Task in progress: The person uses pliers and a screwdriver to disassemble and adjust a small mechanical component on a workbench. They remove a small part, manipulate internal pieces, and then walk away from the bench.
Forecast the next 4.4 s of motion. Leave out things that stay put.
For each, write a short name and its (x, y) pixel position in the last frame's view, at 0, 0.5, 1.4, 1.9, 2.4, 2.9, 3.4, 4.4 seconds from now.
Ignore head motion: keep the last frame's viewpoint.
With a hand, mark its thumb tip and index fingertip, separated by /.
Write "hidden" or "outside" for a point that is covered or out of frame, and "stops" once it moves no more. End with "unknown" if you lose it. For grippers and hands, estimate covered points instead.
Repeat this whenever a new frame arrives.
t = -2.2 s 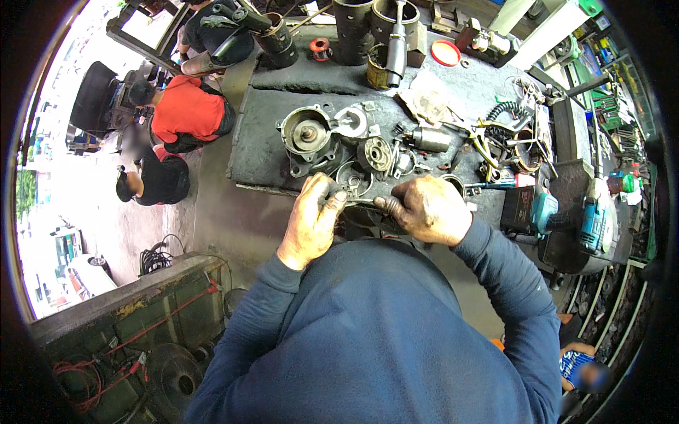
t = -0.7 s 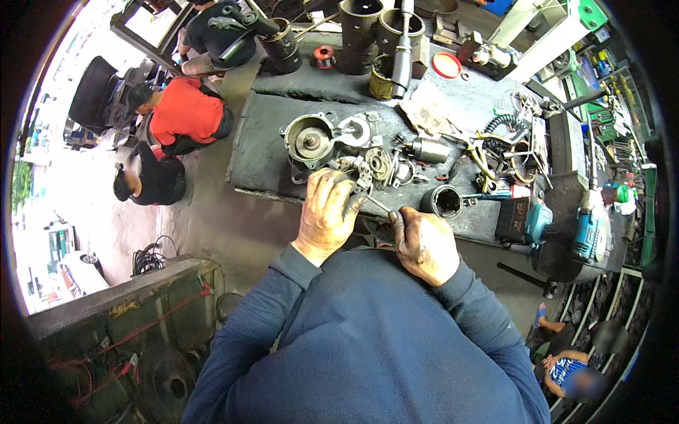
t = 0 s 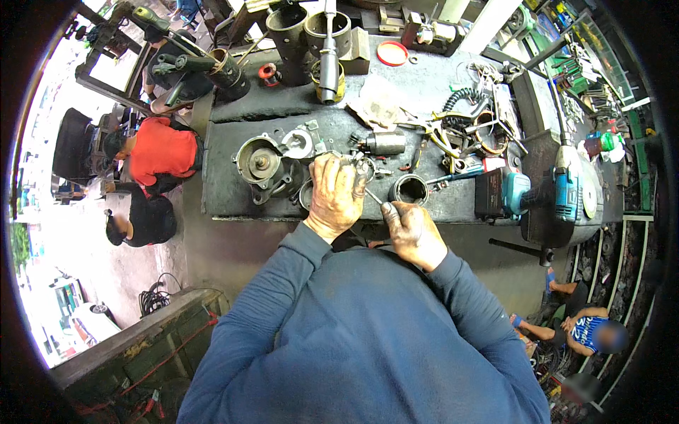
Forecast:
black-handled screwdriver: (382, 205) (384, 209) (388, 197) (383, 201) (381, 206) (390, 201) (415, 204) (423, 128)
round metal brush holder: (352, 170) (359, 167) (355, 165) (355, 164) (362, 165) (354, 168) (344, 168) (330, 193)
left hand: (363, 181)/(354, 171) (368, 169)/(357, 164) (363, 185)/(353, 166) (369, 175)/(358, 163) (373, 167)/(361, 154) (353, 155)/(343, 149) (344, 149)/(350, 151) (327, 193)/(342, 169)
right hand: (383, 208)/(391, 225) (382, 201)/(391, 224) (389, 205)/(398, 206) (381, 201)/(386, 217) (379, 196)/(387, 220) (393, 205)/(394, 214) (417, 208)/(415, 216) (414, 148)/(414, 121)

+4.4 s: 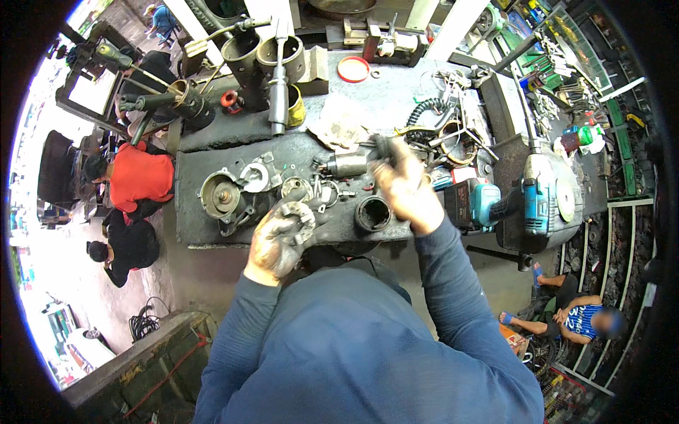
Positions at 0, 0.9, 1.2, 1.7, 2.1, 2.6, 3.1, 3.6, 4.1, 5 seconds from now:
black-handled screwdriver: (382, 148) (384, 114) stops
round metal brush holder: (292, 220) (241, 206) (217, 197) (215, 198) (225, 206) (240, 220) (237, 224) (239, 221) (233, 217) (250, 201)
probe tool with black coiled cord: (428, 111) (448, 114) (462, 103) (317, 210) (282, 214) (279, 219) (288, 228) (297, 216) (301, 217) (284, 226)
left hand: (289, 222)/(303, 196) (207, 204)/(240, 166) (186, 201)/(211, 164) (185, 199)/(203, 175) (201, 194)/(217, 182) (226, 207)/(229, 192) (244, 214)/(235, 194) (247, 211)/(241, 195) (231, 201)/(239, 191) (223, 184)/(239, 185)
right hand: (373, 171)/(371, 142) (447, 116)/(461, 122) (466, 97)/(477, 95) (308, 224)/(298, 197) (280, 228)/(280, 205) (275, 228)/(276, 205) (282, 242)/(278, 221) (284, 234)/(290, 217) (284, 222)/(296, 220) (275, 230)/(287, 218)

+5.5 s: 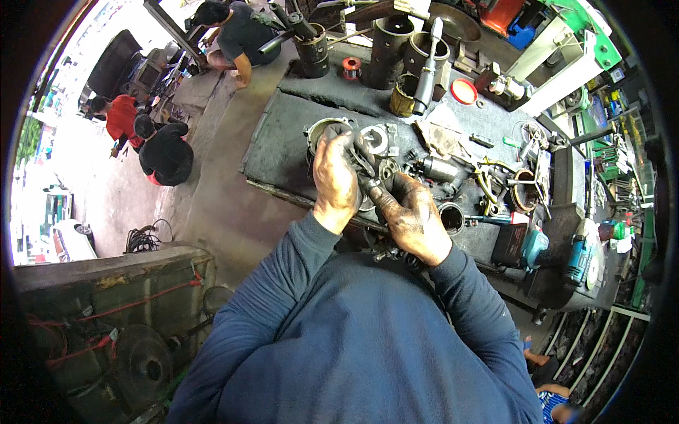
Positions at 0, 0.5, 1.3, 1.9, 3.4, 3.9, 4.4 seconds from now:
round metal brush holder: (358, 159) (350, 157) (337, 164) (371, 177) (370, 190) (351, 178) (352, 183)
probe tool with black coiled cord: (378, 194) (371, 197) (387, 202) (400, 199) (401, 219) (407, 198) (396, 198)
left hand: (339, 136)/(349, 137) (329, 130)/(342, 133) (322, 153)/(332, 132) (390, 198)/(366, 140) (386, 215)/(374, 166) (367, 192)/(361, 159) (367, 202)/(357, 162)
right hand: (374, 192)/(380, 195) (368, 197)/(385, 194) (382, 206)/(382, 178) (393, 195)/(399, 178) (396, 218)/(401, 202) (400, 209)/(403, 192) (388, 213)/(390, 190)

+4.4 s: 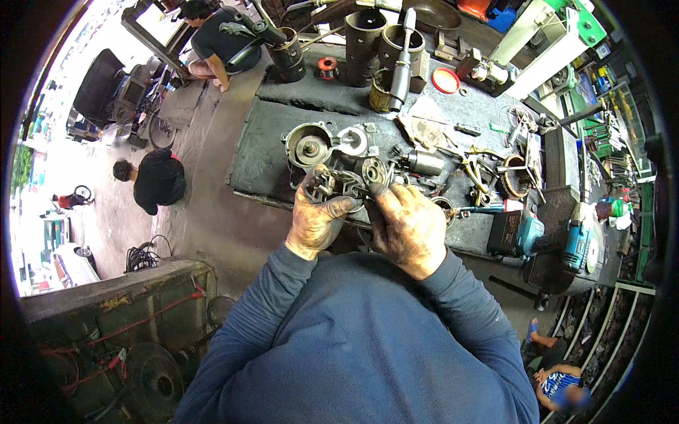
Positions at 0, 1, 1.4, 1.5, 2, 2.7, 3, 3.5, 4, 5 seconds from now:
round metal brush holder: (333, 188) (339, 194) (349, 197) (348, 194) (351, 197) (356, 198) (359, 199) (359, 187) (371, 189) (369, 187)
probe tool with black coiled cord: (380, 198) (388, 193) (387, 202) (396, 191) (393, 198) (396, 207) (396, 197) (398, 199) (403, 199) (404, 201)
left hand: (349, 206)/(337, 166) (366, 211)/(353, 183) (370, 217)/(356, 182) (369, 216)/(353, 180) (368, 217)/(357, 184) (373, 218)/(365, 187) (376, 219)/(368, 188) (377, 207)/(362, 173) (381, 215)/(368, 169) (379, 209)/(368, 173)
right hand: (373, 214)/(373, 192) (393, 212)/(386, 188) (390, 219)/(385, 194) (394, 214)/(392, 192) (393, 220)/(390, 201) (397, 223)/(398, 208) (399, 220)/(396, 197) (394, 212)/(402, 195) (396, 215)/(404, 201) (398, 206)/(402, 191)

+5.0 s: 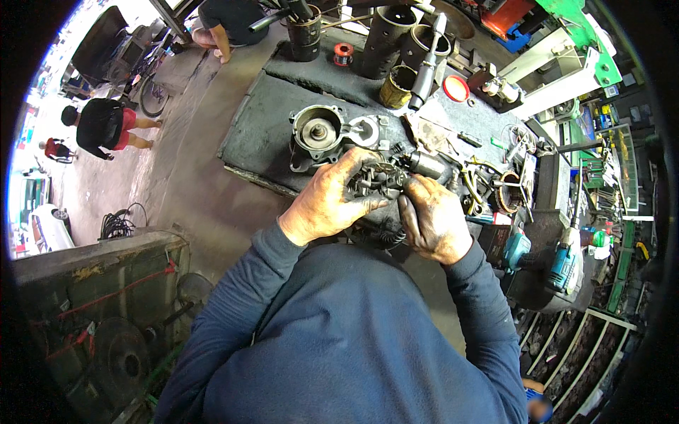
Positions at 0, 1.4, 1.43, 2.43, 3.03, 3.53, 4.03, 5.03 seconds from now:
round metal brush holder: (376, 180) (353, 210) (352, 211) (358, 194) (354, 188) (361, 199) (363, 195) (364, 189)
probe tool with black coiled cord: (406, 199) (412, 225) (412, 225) (404, 206) (404, 205) (395, 215) (407, 210) (420, 209)
left hand: (382, 204)/(377, 166) (360, 231)/(354, 200) (359, 230)/(352, 200) (372, 216)/(367, 189) (374, 213)/(364, 179) (373, 225)/(367, 191) (378, 224)/(372, 188) (379, 217)/(375, 186)
right hand: (400, 204)/(406, 189) (376, 242)/(384, 231) (374, 241)/(384, 231) (386, 220)/(392, 218) (393, 215)/(402, 215) (393, 228)/(400, 223) (393, 231)/(401, 223) (396, 229)/(393, 209)

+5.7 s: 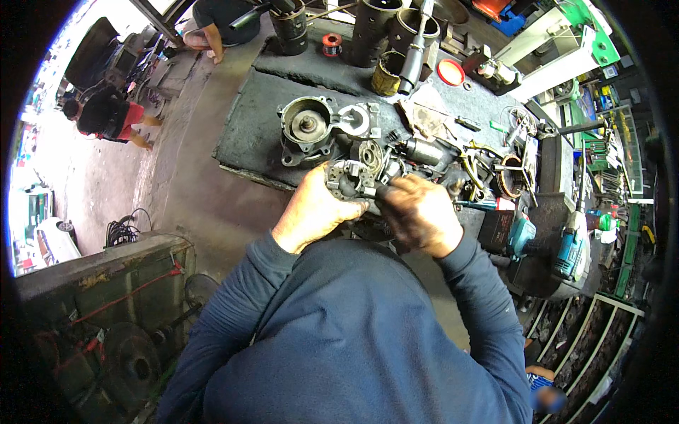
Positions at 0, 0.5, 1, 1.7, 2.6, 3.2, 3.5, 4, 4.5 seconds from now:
round metal brush holder: (351, 180) (354, 181) (361, 195) (364, 198) (352, 192) (355, 194) stops
probe tool with black coiled cord: (405, 193) (406, 194) (397, 202) (398, 214) (398, 197) (400, 206) (416, 199) (404, 207) (404, 207)
left hand: (365, 202)/(362, 172) (369, 206)/(366, 177) (369, 221)/(349, 164) (369, 225)/(360, 179) (339, 172)/(360, 179) (347, 176)/(356, 178) (348, 182)/(356, 190) (345, 180)/(352, 192) (341, 181)/(345, 194)
right hand: (386, 213)/(387, 197) (390, 211)/(384, 193) (386, 220)/(395, 209) (398, 223)/(406, 219) (394, 206)/(397, 198) (380, 221)/(382, 202) (399, 203)/(400, 191) (387, 214)/(387, 201) (379, 223)/(382, 208)

